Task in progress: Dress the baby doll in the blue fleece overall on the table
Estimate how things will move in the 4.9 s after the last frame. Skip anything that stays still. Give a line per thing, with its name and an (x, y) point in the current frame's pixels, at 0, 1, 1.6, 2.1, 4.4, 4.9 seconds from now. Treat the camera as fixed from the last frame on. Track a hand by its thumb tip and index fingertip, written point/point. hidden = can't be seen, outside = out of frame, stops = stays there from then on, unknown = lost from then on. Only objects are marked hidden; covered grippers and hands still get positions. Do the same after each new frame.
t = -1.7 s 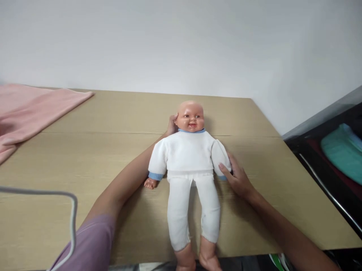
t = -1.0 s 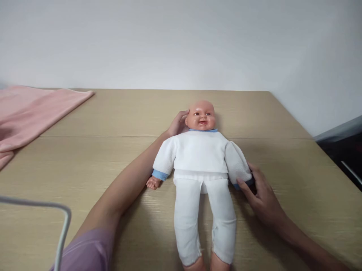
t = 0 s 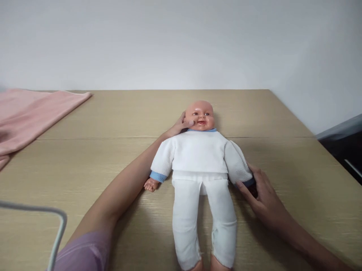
left hand: (194, 122)/(196, 111) (195, 119)/(198, 113) (195, 119)/(198, 113) (195, 119)/(199, 113) (240, 259)/(234, 240) unknown
right hand: (238, 181)/(240, 164) (237, 182)/(240, 165) (237, 183)/(240, 165) (238, 182)/(241, 164) outside outside

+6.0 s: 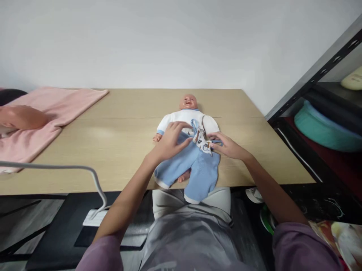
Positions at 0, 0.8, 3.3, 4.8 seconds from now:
blue fleece overall: (191, 160) (193, 143) (198, 117) (190, 173)
left hand: (192, 142)/(193, 130) (204, 112)/(187, 108) (186, 112)/(188, 111) (177, 173)/(175, 163)
right hand: (209, 147)/(206, 140) (202, 140)/(194, 133) unknown

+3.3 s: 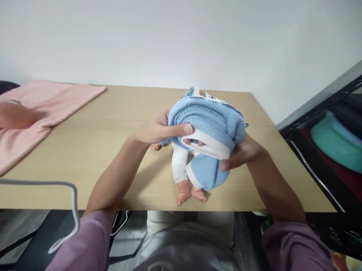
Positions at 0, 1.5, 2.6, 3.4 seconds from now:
blue fleece overall: (207, 135) (191, 192) (192, 171) (197, 176)
left hand: (193, 131)/(193, 125) (176, 190)/(174, 177) (179, 178)/(177, 169) (198, 168)/(200, 158)

